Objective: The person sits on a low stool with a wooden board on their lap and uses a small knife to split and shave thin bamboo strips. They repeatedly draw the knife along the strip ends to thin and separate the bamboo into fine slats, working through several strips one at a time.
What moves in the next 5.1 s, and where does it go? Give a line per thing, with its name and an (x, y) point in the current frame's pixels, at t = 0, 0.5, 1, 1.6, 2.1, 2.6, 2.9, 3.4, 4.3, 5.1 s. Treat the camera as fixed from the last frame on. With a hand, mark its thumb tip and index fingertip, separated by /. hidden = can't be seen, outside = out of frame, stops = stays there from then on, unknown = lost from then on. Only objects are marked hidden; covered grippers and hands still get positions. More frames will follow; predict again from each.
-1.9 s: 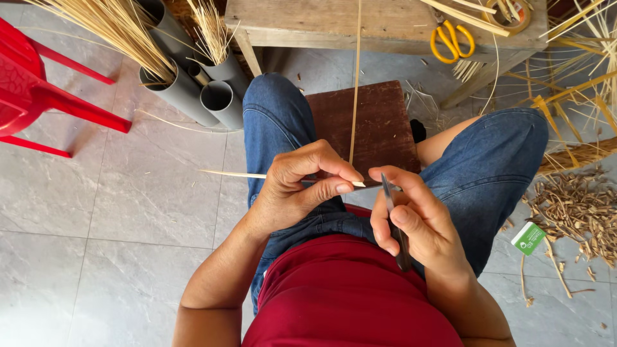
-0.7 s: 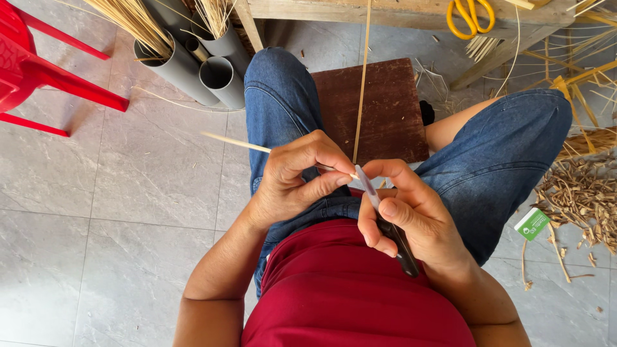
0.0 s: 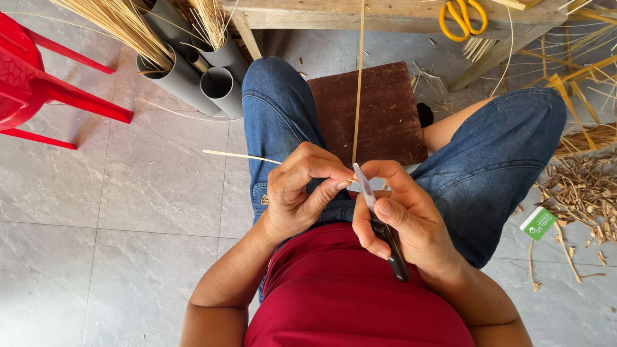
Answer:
small black-handled knife: (379, 218) (378, 220) (378, 221) (378, 222) (381, 220) (382, 219) (376, 208) (374, 201) (370, 194) (378, 204)
long pale bamboo strip: (276, 163) (275, 159) (275, 160) (273, 161) (280, 159) (279, 157) (276, 158) (274, 160) (274, 166) (273, 177)
right hand: (387, 199)/(356, 174) (380, 203)/(356, 183) (381, 203)/(356, 188) (380, 205)/(360, 191) (387, 205)/(365, 195) (386, 202)/(366, 191) (385, 201)/(369, 192) (384, 198)/(375, 189) (381, 190)/(378, 187) (384, 183)/(367, 178)

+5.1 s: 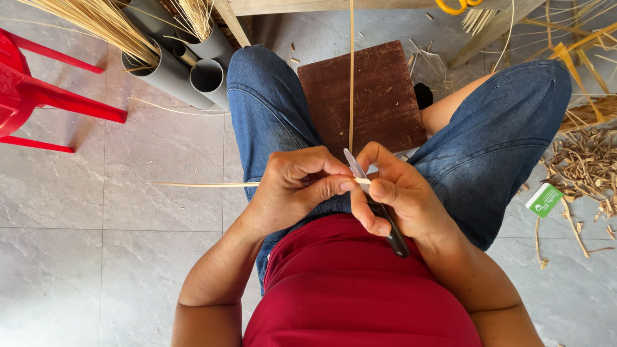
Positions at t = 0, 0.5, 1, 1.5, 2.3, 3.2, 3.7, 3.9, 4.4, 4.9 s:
small black-handled knife: (374, 203) (389, 218) (392, 215) (388, 210) (356, 172) (356, 184) (339, 168) (372, 174) (406, 170) (399, 140)
long pale bamboo strip: (258, 184) (266, 147) (255, 162) (270, 181) (278, 189) (321, 114) (344, 128) (343, 128) (353, 137) (382, 118)
left hand: (350, 185)/(351, 178) (348, 195)/(350, 183) (347, 190)/(346, 179) (343, 184)/(346, 171) (330, 141)/(338, 142) (327, 68)/(346, 75) (359, 85)/(373, 96) (359, 83)/(375, 93) (372, 99)/(384, 105) (375, 126)/(386, 120)
right hand: (378, 181)/(360, 175) (392, 201)/(362, 183) (382, 191)/(367, 170) (394, 194)/(359, 163) (361, 179)/(349, 154) (347, 188)/(355, 135) (343, 180)/(336, 152) (360, 176)/(372, 136) (378, 158)/(381, 128) (393, 149)/(404, 109)

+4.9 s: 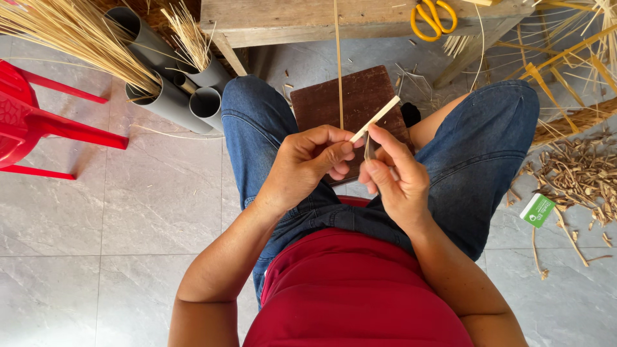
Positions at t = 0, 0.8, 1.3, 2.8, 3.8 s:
small black-handled knife: (371, 156) (369, 136) (417, 158) (359, 191) (365, 189)
long pale bamboo strip: (355, 138) (360, 144) (263, 173) (335, 160) (346, 166)
left hand: (348, 144)/(359, 140) (355, 153)/(360, 149) (325, 157)/(334, 141) (339, 166)/(339, 145) (342, 167)/(351, 151)
right hand: (367, 164)/(373, 130) (367, 158)/(370, 137) (434, 123)/(416, 114) (371, 183)/(352, 146) (374, 177)/(359, 159)

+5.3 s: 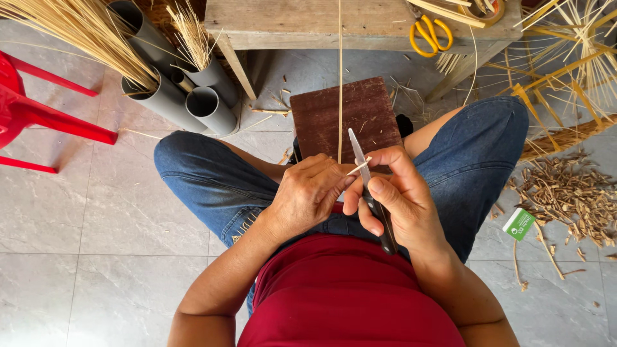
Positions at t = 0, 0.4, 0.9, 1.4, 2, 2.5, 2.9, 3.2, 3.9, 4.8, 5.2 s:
small black-handled knife: (370, 191) (367, 195) (370, 182) (371, 172) (391, 165) (392, 161) (373, 166) (376, 162) (387, 155) (372, 173) (360, 187)
long pale bamboo strip: (353, 171) (350, 172) (356, 161) (373, 154) (399, 142) (417, 129) (427, 119) (432, 109) (443, 107) (439, 98) (367, 82)
left hand: (352, 183)/(356, 170) (347, 183)/(351, 166) (344, 176)/(349, 162) (343, 170)/(348, 159) (343, 170)/(349, 158) (342, 167)/(350, 156) (348, 163)/(354, 151) (353, 162)/(358, 155) (354, 157)/(358, 155) (368, 142)/(370, 122) (365, 99)/(368, 101)
right hand: (377, 179)/(366, 163) (373, 178)/(357, 165) (378, 165)/(365, 154) (378, 156)/(368, 152) (399, 145)/(387, 144) (399, 140)/(388, 138) (376, 146)/(367, 150) (384, 140)/(374, 143) (391, 135)/(380, 139) (367, 141)/(359, 145) (338, 154)/(336, 158)

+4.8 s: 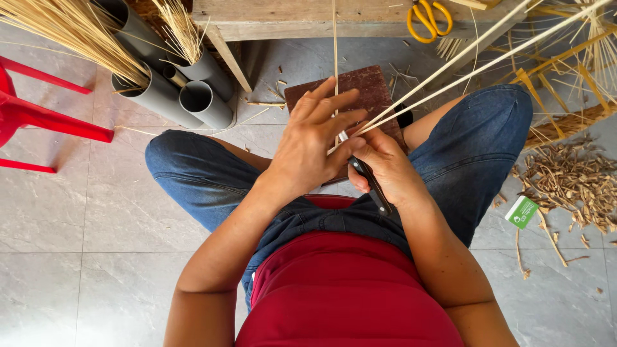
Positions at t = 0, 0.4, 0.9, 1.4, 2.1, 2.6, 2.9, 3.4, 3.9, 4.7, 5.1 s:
small black-handled knife: (362, 171) (351, 184) (360, 194) (350, 153) (353, 80) (362, 78) (386, 65) (390, 47) (407, 79) outside (467, 0)
long pale bamboo strip: (429, 92) (355, 76) (275, 40) (305, 70) (315, 6) (337, 10) (337, 2) (281, 5) outside (271, 22) (307, 80)
thin bamboo slat: hidden hidden hidden hidden hidden outside (380, 2) outside outside stops
left hand: (356, 140)/(357, 119) (352, 94)/(355, 96) (260, 2)/(274, 3) (307, 73)/(310, 64) (319, 26)/(324, 24) (342, 43)/(346, 39) (336, 41)/(339, 35) (287, 15)/(289, 6) (287, 14)/(292, 28) (392, 27)/(395, 12) (353, 93)/(353, 91)
right hand: (357, 137)/(348, 142) (328, 152)/(326, 155) (336, 160)/(333, 165) (332, 144)/(331, 149) (339, 81)/(339, 83) (348, 76)/(350, 76) (368, 68)/(368, 67) (375, 39)/(373, 36) (396, 87)/(398, 83) outside (439, 6)/outside

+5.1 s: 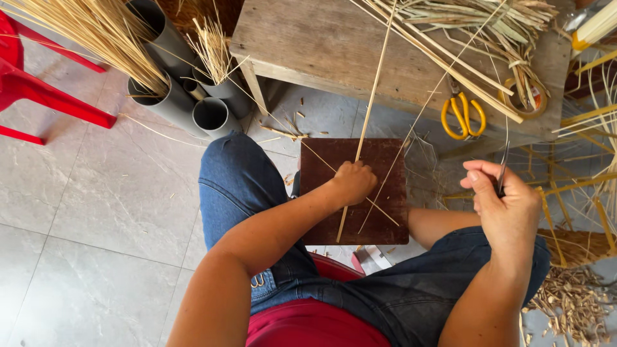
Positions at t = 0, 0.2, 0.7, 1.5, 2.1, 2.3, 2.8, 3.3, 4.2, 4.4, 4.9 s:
small black-handled knife: (501, 181) (494, 189) (494, 197) (517, 223) (424, 186) (428, 179) (406, 198) (404, 199) (407, 196) stops
long pale bamboo strip: (323, 160) (320, 162) (324, 155) (355, 157) (414, 167) (374, 163) (371, 166) (369, 168) (372, 169) (370, 169) (395, 158)
left hand: (365, 187)/(366, 184) (354, 186)/(359, 177) (368, 186)/(375, 182) (427, 167)/(431, 160) (413, 175)/(421, 159) (404, 163)/(411, 152) (403, 165)/(405, 154) (404, 165)/(407, 156) (404, 168)/(405, 157) (402, 168)/(403, 158) (392, 164)/(399, 155)
right hand: (473, 173)/(471, 164) (468, 173)/(464, 165) (475, 173)/(469, 165) (592, 196)/(583, 174) (398, 173)/(397, 173) (428, 175)/(413, 148) (422, 189)/(414, 157) (418, 189)/(413, 160) (421, 186)/(417, 163) (418, 182)/(412, 157) (418, 179)/(412, 154)

